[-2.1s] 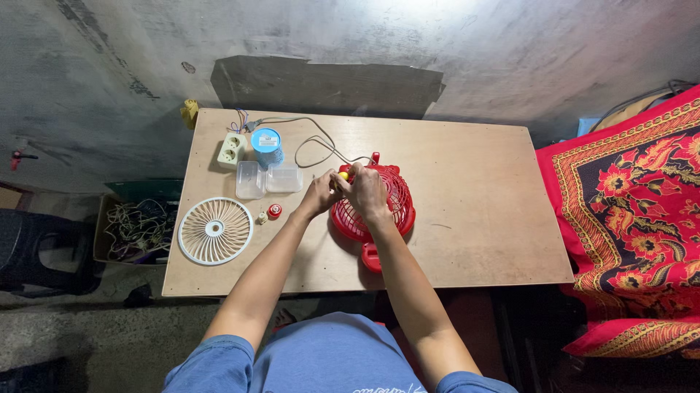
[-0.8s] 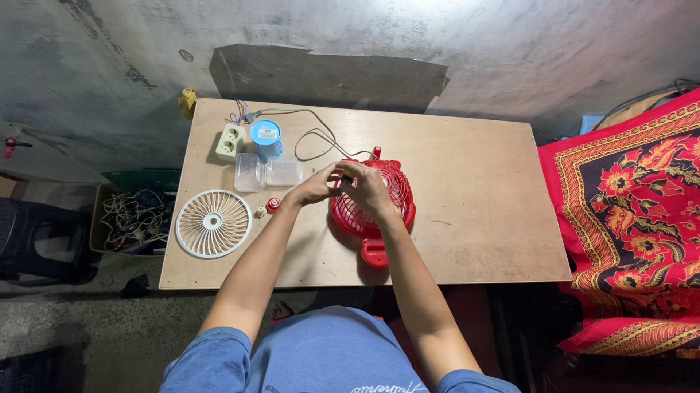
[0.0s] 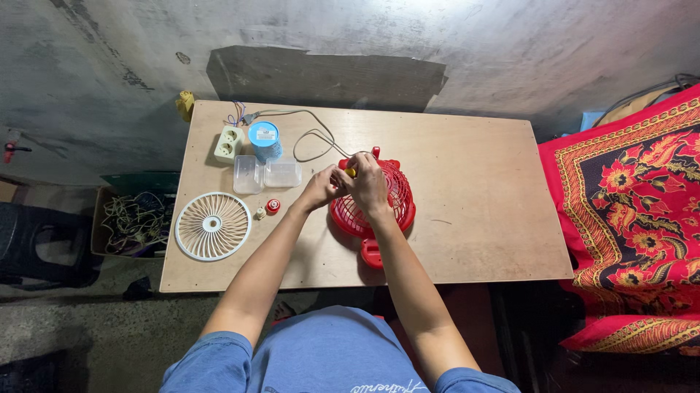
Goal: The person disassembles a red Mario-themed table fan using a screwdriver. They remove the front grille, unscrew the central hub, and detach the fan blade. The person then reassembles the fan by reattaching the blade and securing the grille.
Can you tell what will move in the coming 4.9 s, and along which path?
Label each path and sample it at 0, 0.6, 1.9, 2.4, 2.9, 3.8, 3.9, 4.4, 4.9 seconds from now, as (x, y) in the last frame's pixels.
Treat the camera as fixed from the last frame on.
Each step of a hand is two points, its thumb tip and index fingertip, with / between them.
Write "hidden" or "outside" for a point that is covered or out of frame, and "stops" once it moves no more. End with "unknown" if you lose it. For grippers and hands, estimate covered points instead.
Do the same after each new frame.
right hand: (337, 169)/(350, 165) (334, 178)/(343, 142) (337, 173)/(349, 167) (338, 184)/(334, 162) (335, 167)/(350, 163) (340, 172)/(345, 162) (338, 174)/(336, 161) (333, 174)/(349, 153) (341, 179)/(341, 156)

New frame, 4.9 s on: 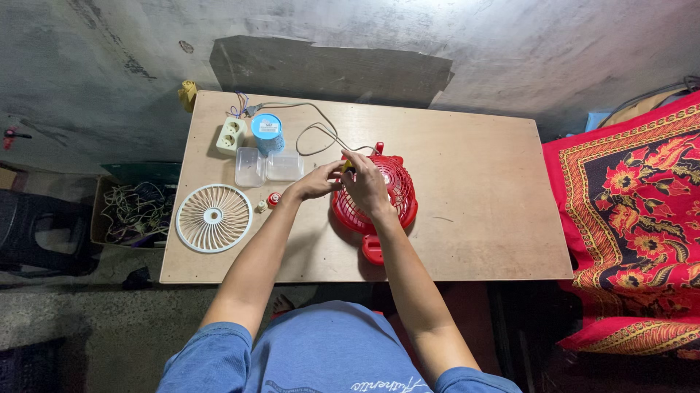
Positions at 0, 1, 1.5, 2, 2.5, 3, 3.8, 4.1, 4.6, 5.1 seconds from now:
yellow and black screwdriver: (347, 167) (346, 169) (346, 169) (346, 173) (356, 176) (357, 179) (352, 188) (351, 198) (352, 198) (357, 199)
left hand: (343, 187)/(350, 162) (342, 191)/(350, 169) (346, 188)/(343, 178) (340, 199)/(341, 181) (347, 209)/(352, 207) (348, 212)/(353, 211) (347, 216)/(349, 213) (348, 217)/(350, 214) (355, 220)/(359, 202) (359, 214)/(354, 210)
right hand: (343, 173)/(344, 150) (343, 169)/(338, 161) (332, 169)/(345, 157) (345, 170)/(347, 156) (351, 178)/(356, 160) (351, 181)/(355, 164) (342, 192)/(346, 176) (345, 192)/(362, 197) (358, 205)/(350, 185) (342, 200)/(359, 190)

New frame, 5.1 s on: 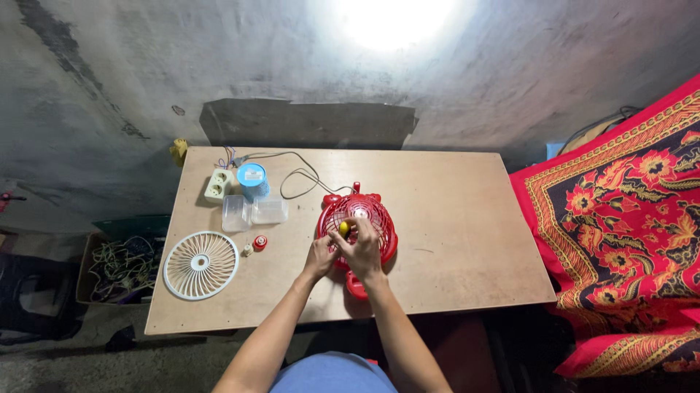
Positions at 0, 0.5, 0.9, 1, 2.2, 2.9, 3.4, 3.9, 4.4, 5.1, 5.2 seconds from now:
left hand: (347, 244)/(342, 241) (345, 256)/(346, 228) (344, 251)/(346, 238) (344, 245)/(345, 237) (349, 238)/(341, 224) (350, 240)/(345, 226) (349, 250)/(352, 225) (352, 237)/(347, 224) (342, 245)/(355, 230) (353, 238)/(348, 220) (352, 243)/(349, 214)
right hand: (329, 231)/(344, 220) (340, 241)/(343, 219) (337, 238)/(349, 217) (336, 235)/(352, 223) (338, 226)/(347, 219) (335, 227)/(352, 218) (340, 237)/(340, 215) (339, 223)/(355, 216) (345, 234)/(344, 217) (343, 222)/(350, 214) (346, 226)/(346, 213)

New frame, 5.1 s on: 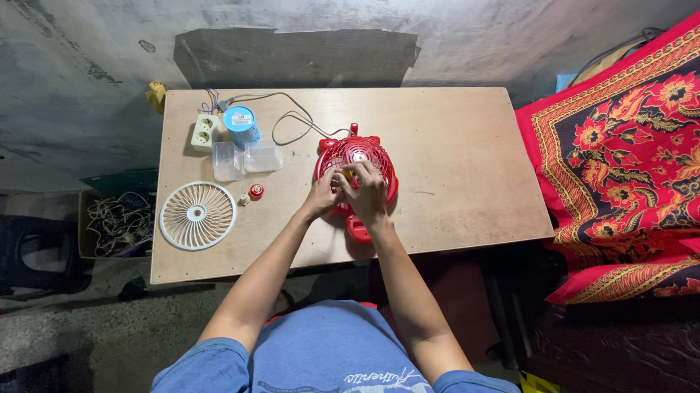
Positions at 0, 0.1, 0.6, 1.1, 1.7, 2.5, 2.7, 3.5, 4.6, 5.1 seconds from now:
right hand: (339, 175)/(346, 166) (342, 180)/(342, 165) (341, 178)/(348, 152) (343, 181)/(341, 162) (337, 174)/(354, 172) (337, 175)/(353, 169) (343, 176)/(349, 166) (337, 174)/(352, 166) (342, 173)/(345, 159) (339, 179)/(345, 154)

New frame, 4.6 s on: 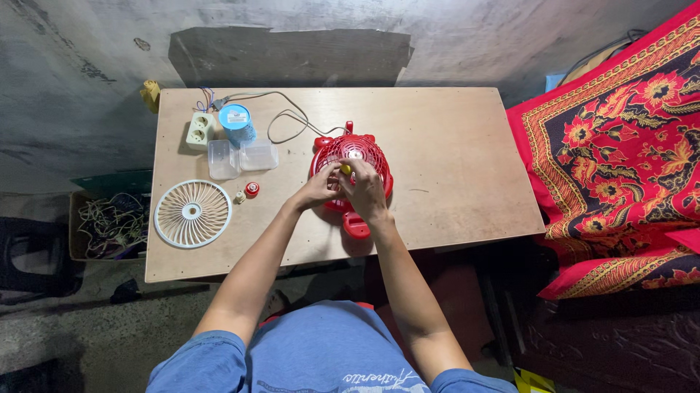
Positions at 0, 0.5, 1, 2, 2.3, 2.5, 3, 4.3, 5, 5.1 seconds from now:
left hand: (348, 193)/(346, 165) (343, 186)/(347, 178) (345, 191)/(348, 163) (348, 193)/(346, 166) (346, 186)/(352, 180) (342, 189)/(345, 179) (344, 194)/(354, 169) (341, 189)/(342, 180) (338, 191)/(354, 176) (342, 191)/(350, 181)

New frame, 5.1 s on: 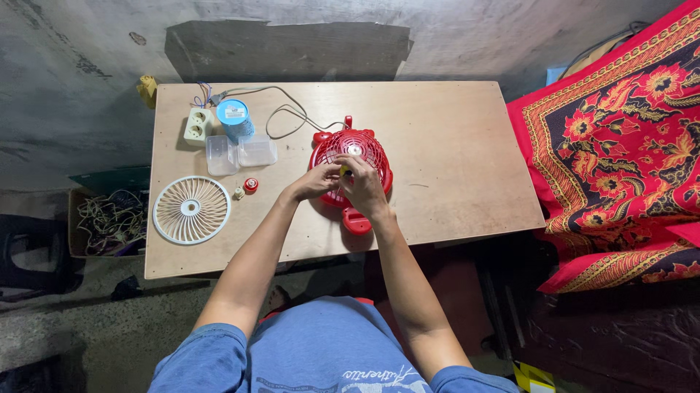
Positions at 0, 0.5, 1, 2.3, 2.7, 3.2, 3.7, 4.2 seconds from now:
left hand: (342, 184)/(350, 175) (345, 182)/(341, 168) (340, 183)/(352, 175) (345, 179)/(344, 171) (349, 182)/(341, 163) (341, 181)/(348, 173) (346, 187)/(344, 159) (342, 182)/(343, 171)
right hand: (339, 174)/(335, 159) (336, 166)/(348, 160) (339, 177)/(338, 146) (336, 163)/(345, 142) (337, 166)/(343, 155) (335, 177)/(333, 156) (337, 169)/(342, 156) (333, 171)/(343, 147)

